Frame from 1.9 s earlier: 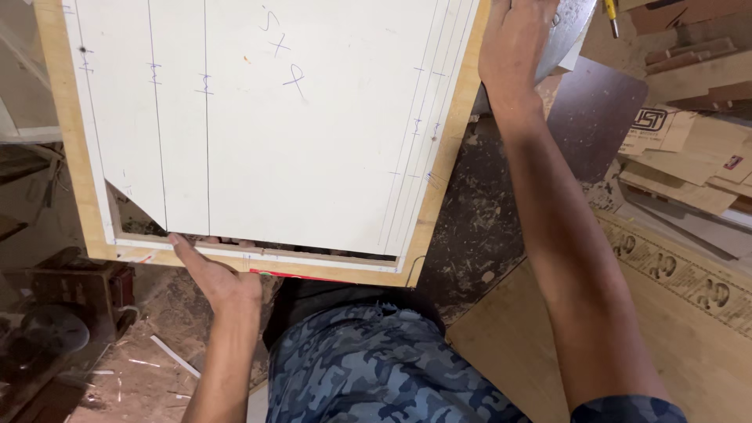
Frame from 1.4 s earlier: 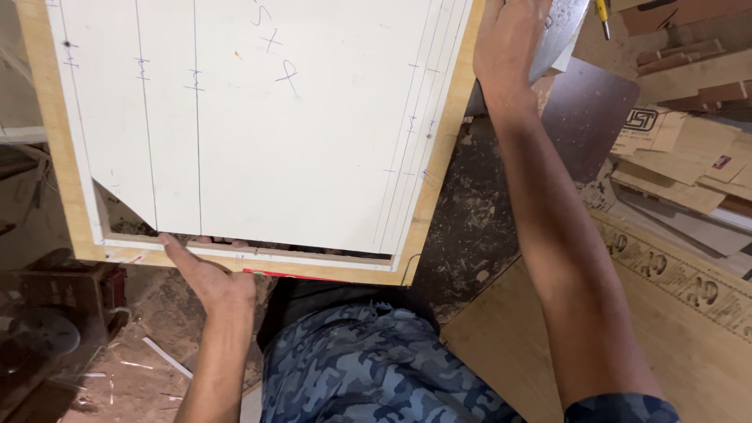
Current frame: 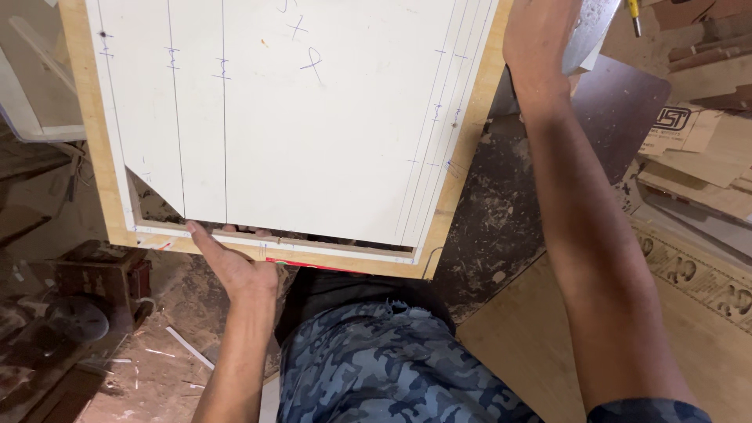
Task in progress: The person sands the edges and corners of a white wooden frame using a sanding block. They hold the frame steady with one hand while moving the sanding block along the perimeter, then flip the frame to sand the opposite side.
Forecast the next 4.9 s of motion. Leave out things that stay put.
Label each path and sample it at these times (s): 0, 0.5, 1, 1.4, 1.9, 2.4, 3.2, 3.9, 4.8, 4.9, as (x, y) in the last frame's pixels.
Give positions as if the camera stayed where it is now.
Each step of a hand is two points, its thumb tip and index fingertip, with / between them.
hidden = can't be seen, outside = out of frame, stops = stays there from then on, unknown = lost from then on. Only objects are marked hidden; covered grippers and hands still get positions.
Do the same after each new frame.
left hand: (186, 226)/(213, 206) (185, 225)/(214, 203) (183, 213)/(226, 194) (187, 216)/(226, 196) (182, 215)/(222, 194) (182, 217)/(223, 194) (184, 218)/(226, 199) (181, 217)/(225, 201) (179, 215)/(220, 191) (179, 214)/(222, 190)
right hand: outside outside (504, 35)/outside (476, 53)/(495, 13) (476, 49)/(481, 27) (479, 52)/(487, 24) (478, 52)/(485, 27) (481, 50)/(497, 15) (485, 47)/(507, 13) (488, 48)/(508, 13)

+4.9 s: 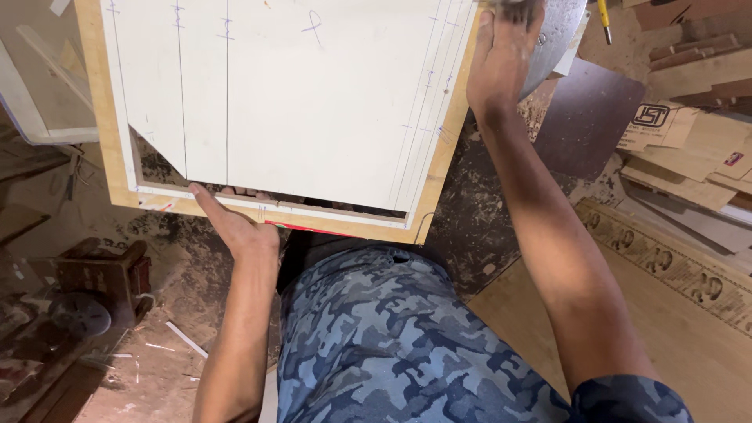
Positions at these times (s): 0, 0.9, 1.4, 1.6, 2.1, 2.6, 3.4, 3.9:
wooden board with white marked sheet: (290, 54) (296, 51) (298, 48) (296, 44) (297, 44) (297, 44) (293, 39) (299, 34)
right hand: (488, 19)/outside (496, 11)/outside (495, 14)/outside (494, 20)/outside (495, 13)/(504, 8) (497, 17)/outside (504, 18)/(504, 10) (528, 9)/(520, 0)

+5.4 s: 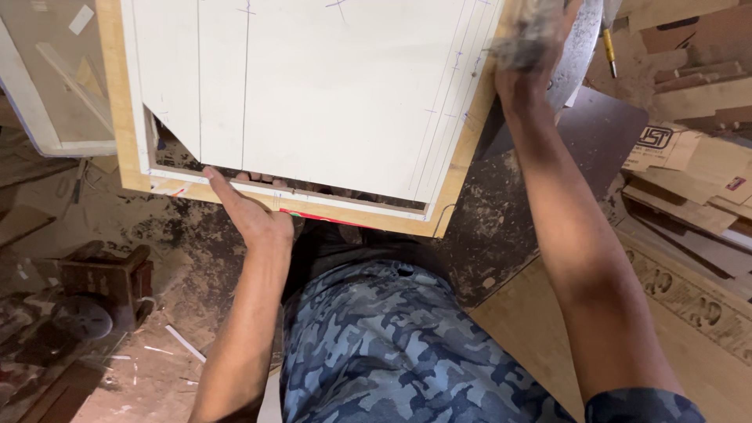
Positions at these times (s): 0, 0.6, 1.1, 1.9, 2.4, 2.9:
wooden board with white marked sheet: (315, 41) (313, 39) (320, 40) (343, 72) (349, 77) (360, 85)
left hand: (205, 173)/(248, 156) (204, 173)/(241, 158) (135, 114)/(150, 131) (180, 188)/(194, 211) (187, 200)/(209, 220) (226, 229)/(242, 242)
right hand: (547, 18)/outside (547, 13)/(535, 2) (535, 10)/(515, 11) (483, 80)/(501, 48) (490, 79)/(504, 50) (507, 78)/(515, 52)

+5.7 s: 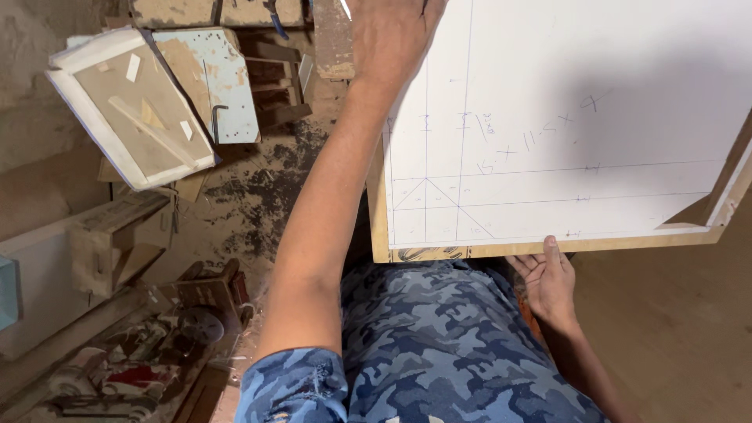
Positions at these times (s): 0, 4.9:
wooden board with white marked sheet: (587, 88) (578, 75)
left hand: outside/(420, 3) outside

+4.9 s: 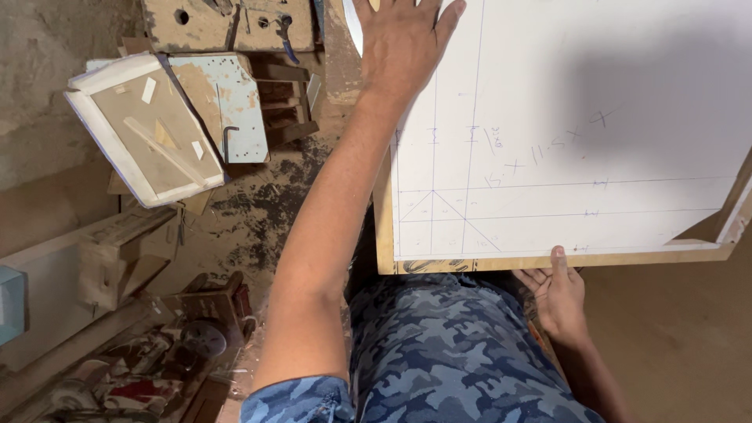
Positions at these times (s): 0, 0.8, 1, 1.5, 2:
left hand: (456, 6)/outside (465, 2)/(441, 5) outside/(438, 19) stops
right hand: (561, 250)/(538, 251) (574, 247)/(550, 247) (571, 245)/(546, 248) (567, 247)/(544, 251) (572, 242)/(551, 244)

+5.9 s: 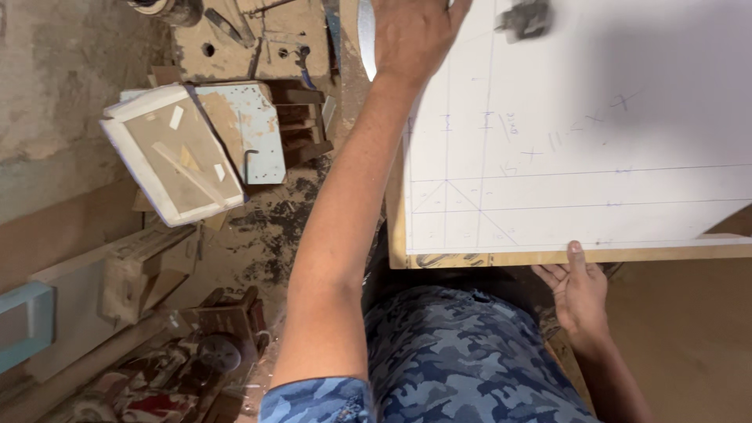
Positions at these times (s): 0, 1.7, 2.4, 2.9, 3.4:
wooden board with white marked sheet: (611, 88) (612, 78) (616, 78) (614, 72) (609, 75)
right hand: (576, 243)/(558, 244) (575, 237)/(558, 240) (589, 234)/(571, 234) (602, 212)/(588, 209) (604, 201)/(588, 202)

